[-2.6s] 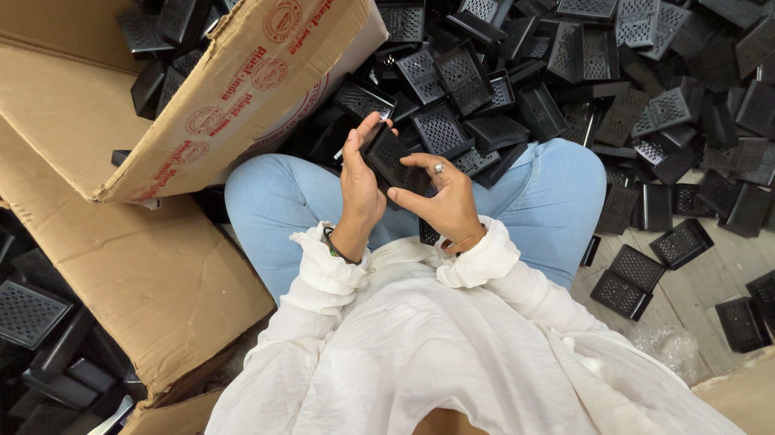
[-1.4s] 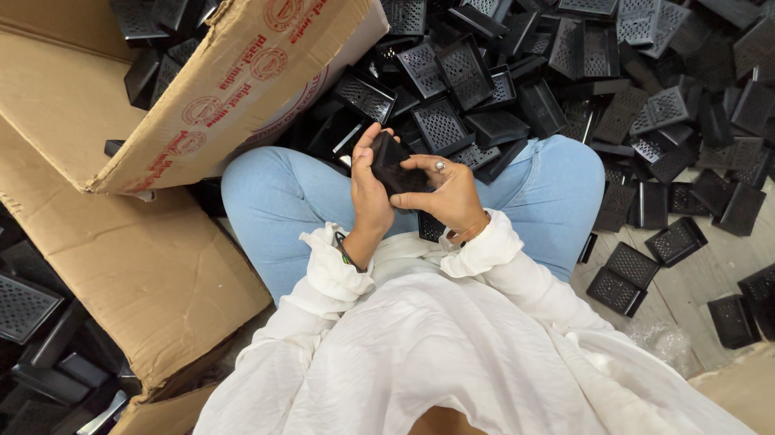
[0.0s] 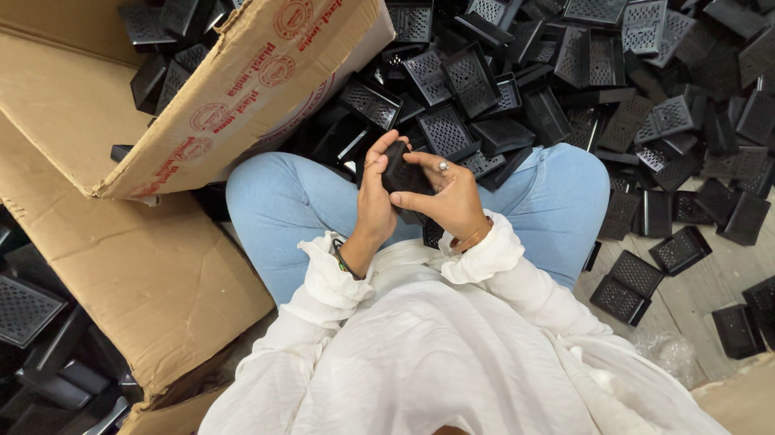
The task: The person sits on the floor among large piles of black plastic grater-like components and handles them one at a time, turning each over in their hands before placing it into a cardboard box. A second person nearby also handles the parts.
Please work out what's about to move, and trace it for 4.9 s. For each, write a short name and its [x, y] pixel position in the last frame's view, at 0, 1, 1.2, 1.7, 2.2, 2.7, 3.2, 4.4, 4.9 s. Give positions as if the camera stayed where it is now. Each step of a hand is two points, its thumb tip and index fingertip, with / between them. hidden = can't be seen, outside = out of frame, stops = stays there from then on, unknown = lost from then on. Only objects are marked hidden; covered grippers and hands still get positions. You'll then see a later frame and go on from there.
black perforated plastic tray: [400, 173] [374, 205] [373, 191] [366, 148] [374, 148] [384, 146] [389, 154] [391, 173] [398, 185]
black plastic tray half: hidden hidden [407, 184] [402, 162] [401, 146] hidden hidden [424, 152] [424, 134]
left hand: [379, 158]/[394, 133] [369, 149]/[407, 169] [372, 164]/[393, 158] [377, 145]/[370, 118] [379, 165]/[372, 109] [397, 170]/[386, 115] [398, 183]/[382, 120] [384, 185]/[378, 117] [394, 183]/[401, 143]
right hand: [398, 200]/[404, 158] [401, 227]/[390, 201] [418, 208]/[418, 185] [389, 180]/[401, 149] [398, 158]/[402, 135] [396, 157]/[401, 140] [394, 164]/[405, 147] [417, 163]/[434, 152] [410, 150]/[426, 127]

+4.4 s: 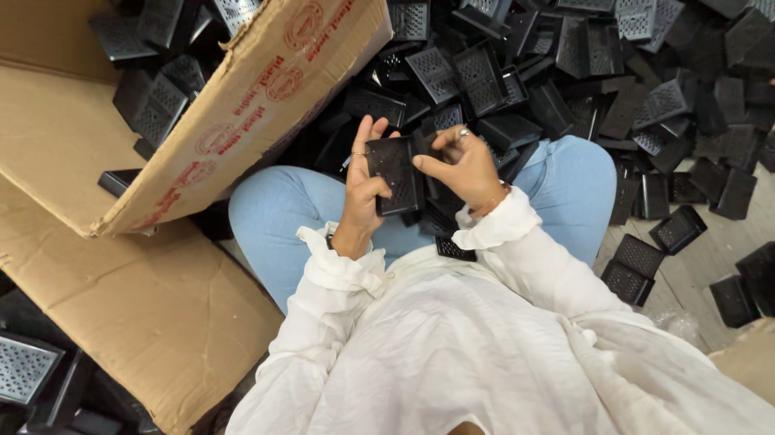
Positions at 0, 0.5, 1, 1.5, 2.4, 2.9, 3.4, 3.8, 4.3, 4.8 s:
black perforated plastic tray: [394, 175] [399, 186] [387, 170] [385, 172] [394, 169] [399, 171] [399, 164] [383, 156] [379, 169] [408, 167]
black plastic tray half: [426, 151] [426, 133] [406, 157] [410, 160] hidden hidden hidden hidden hidden hidden
left hand: [387, 189]/[375, 118] [396, 185]/[398, 143] [394, 177]/[398, 143] [402, 175]/[407, 155] [405, 193]/[406, 151] [408, 201]/[409, 146] [402, 193]/[397, 137] [391, 150]/[373, 124] [345, 135]/[377, 143] [421, 184]/[366, 134]
right hand: [419, 163]/[436, 151] [413, 151]/[427, 126] [399, 178]/[406, 150] [405, 178]/[406, 149] [399, 175]/[402, 148] [399, 180]/[409, 153] [391, 165]/[408, 150] [398, 156]/[387, 143] [394, 197]/[391, 159] [407, 179]/[404, 150]

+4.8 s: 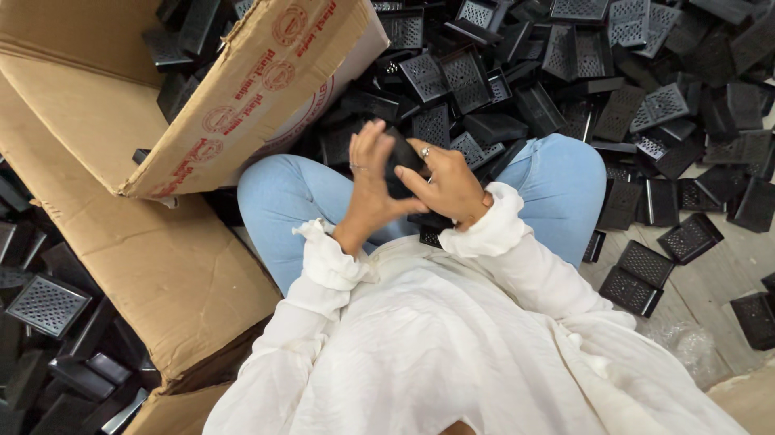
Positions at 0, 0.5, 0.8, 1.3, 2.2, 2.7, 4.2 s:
black perforated plastic tray: [402, 163] [381, 169] [383, 174] [389, 180] [366, 156] hidden hidden
left hand: [414, 179]/[362, 131] [384, 164]/[371, 137] [390, 169]/[375, 145] [384, 162]/[382, 150] [372, 152]/[360, 144] [264, 57]/[241, 43] [421, 152]/[409, 124]
right hand: [400, 174]/[400, 148] [393, 189]/[386, 160] [398, 192]/[391, 165] [388, 200]/[386, 175] [406, 177]/[396, 158] [474, 123]/[474, 107] outside

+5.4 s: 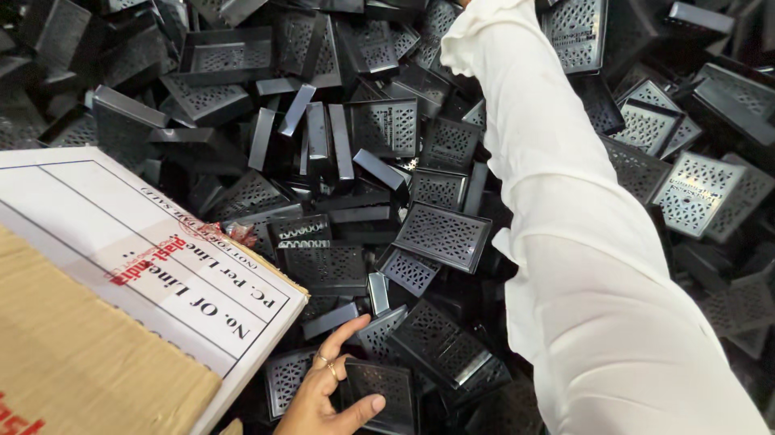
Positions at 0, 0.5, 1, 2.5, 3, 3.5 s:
left hand: [379, 403]/[379, 376] [373, 405]/[375, 381] [375, 372]/[372, 345] [351, 376]/[357, 373] [345, 382]/[350, 381] [350, 358]/[357, 357]

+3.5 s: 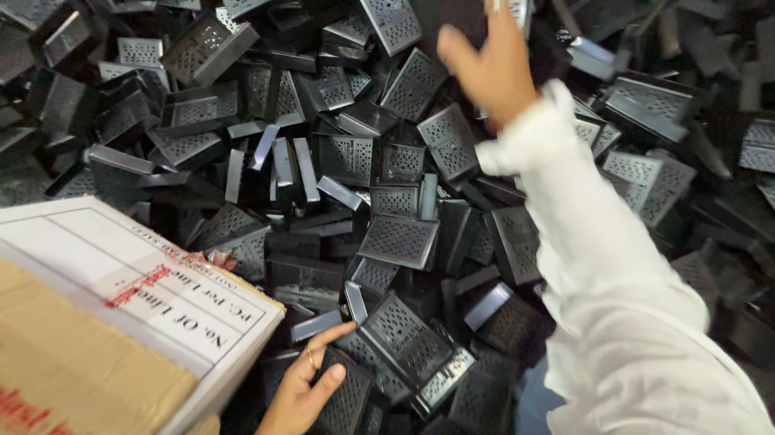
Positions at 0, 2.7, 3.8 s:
left hand: [340, 371]/[348, 370] [336, 351]/[351, 339] [302, 292]/[347, 287]
right hand: [444, 82]/[459, 29] outside outside

